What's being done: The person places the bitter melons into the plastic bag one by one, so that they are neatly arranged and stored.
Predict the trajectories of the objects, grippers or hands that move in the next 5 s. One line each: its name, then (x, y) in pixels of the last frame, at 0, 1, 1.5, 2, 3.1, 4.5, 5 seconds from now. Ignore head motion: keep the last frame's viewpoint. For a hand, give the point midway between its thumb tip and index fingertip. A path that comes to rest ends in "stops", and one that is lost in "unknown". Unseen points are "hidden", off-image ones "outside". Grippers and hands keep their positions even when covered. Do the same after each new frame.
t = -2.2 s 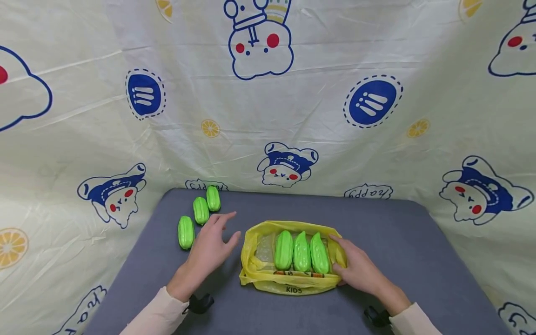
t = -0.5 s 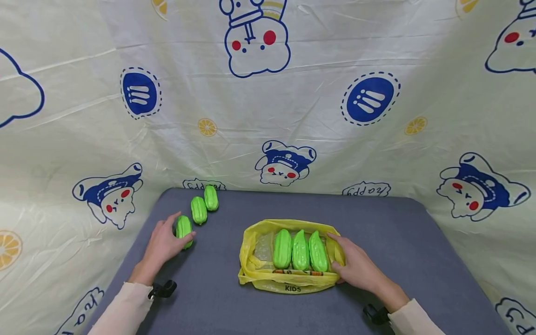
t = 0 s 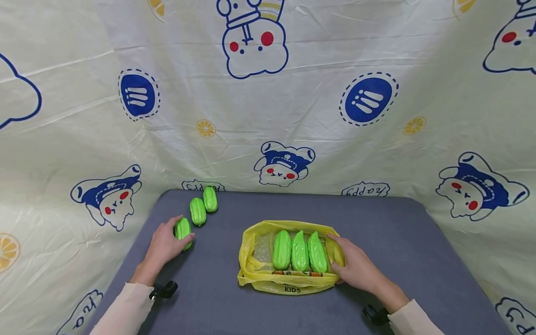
green toy bitter melon: (183, 232) (182, 232) (185, 232) (192, 231) (218, 233) (249, 238) (256, 241)
left hand: (199, 224) (197, 224) (200, 223) (207, 223) (234, 226) (264, 234) (271, 235)

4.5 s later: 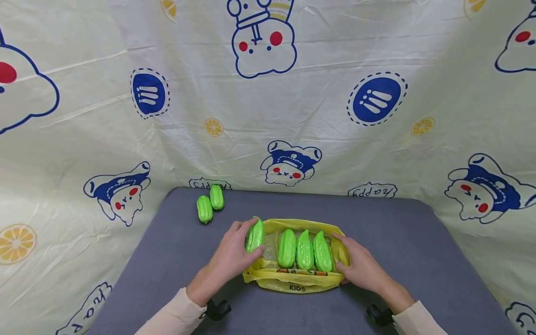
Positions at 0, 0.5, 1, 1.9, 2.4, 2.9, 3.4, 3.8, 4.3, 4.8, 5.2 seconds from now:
green toy bitter melon: (255, 236) (262, 239) (271, 241) (271, 242) (271, 244) stops
left hand: (270, 232) (276, 233) (284, 235) (283, 235) (283, 237) (282, 236) (279, 233) (275, 229) (263, 223) (250, 215) (241, 211)

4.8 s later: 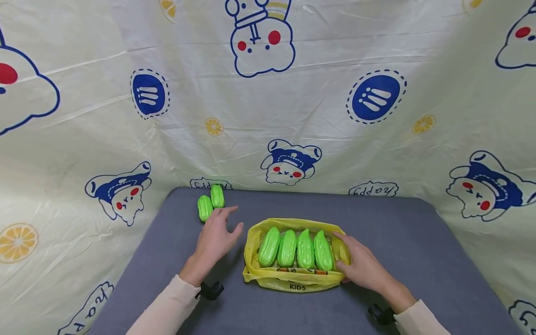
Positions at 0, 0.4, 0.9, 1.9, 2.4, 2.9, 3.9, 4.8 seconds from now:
left hand: (251, 215) (241, 211) (229, 206) (217, 199) (217, 198) (217, 201) stops

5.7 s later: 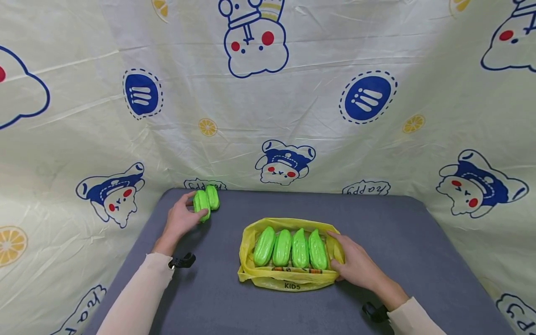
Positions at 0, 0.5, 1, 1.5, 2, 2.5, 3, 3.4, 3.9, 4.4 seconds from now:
green toy bitter melon: (202, 206) (208, 204) (217, 205) (225, 206) (236, 208) (247, 212) (260, 219) (268, 228) (280, 236) (285, 241)
left hand: (212, 200) (218, 198) (227, 201) (236, 201) (246, 204) (258, 208) (271, 216) (280, 223) (291, 230) (298, 234)

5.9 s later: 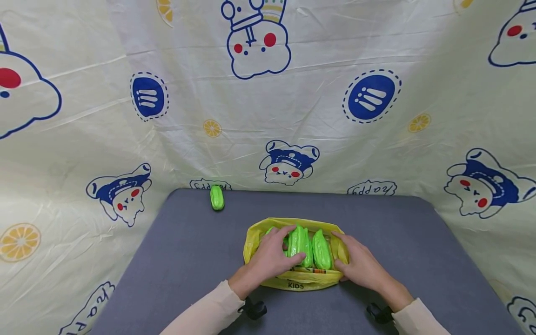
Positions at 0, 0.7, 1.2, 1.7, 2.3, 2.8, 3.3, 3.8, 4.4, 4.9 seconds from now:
left hand: (310, 239) (310, 239) (308, 237) (303, 233) (290, 223) (271, 213) (253, 207) (239, 202) (228, 196) (226, 194)

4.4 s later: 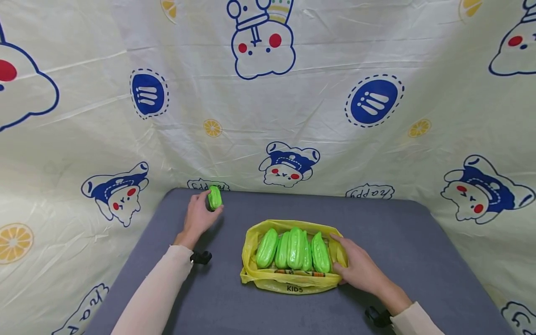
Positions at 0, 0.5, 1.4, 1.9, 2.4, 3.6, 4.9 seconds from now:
green toy bitter melon: (215, 198) (215, 198) (215, 196) (214, 196) (214, 197) (218, 197) (228, 200)
left hand: (226, 197) (224, 194) (227, 194) (226, 194) (225, 195) (229, 196) (239, 200)

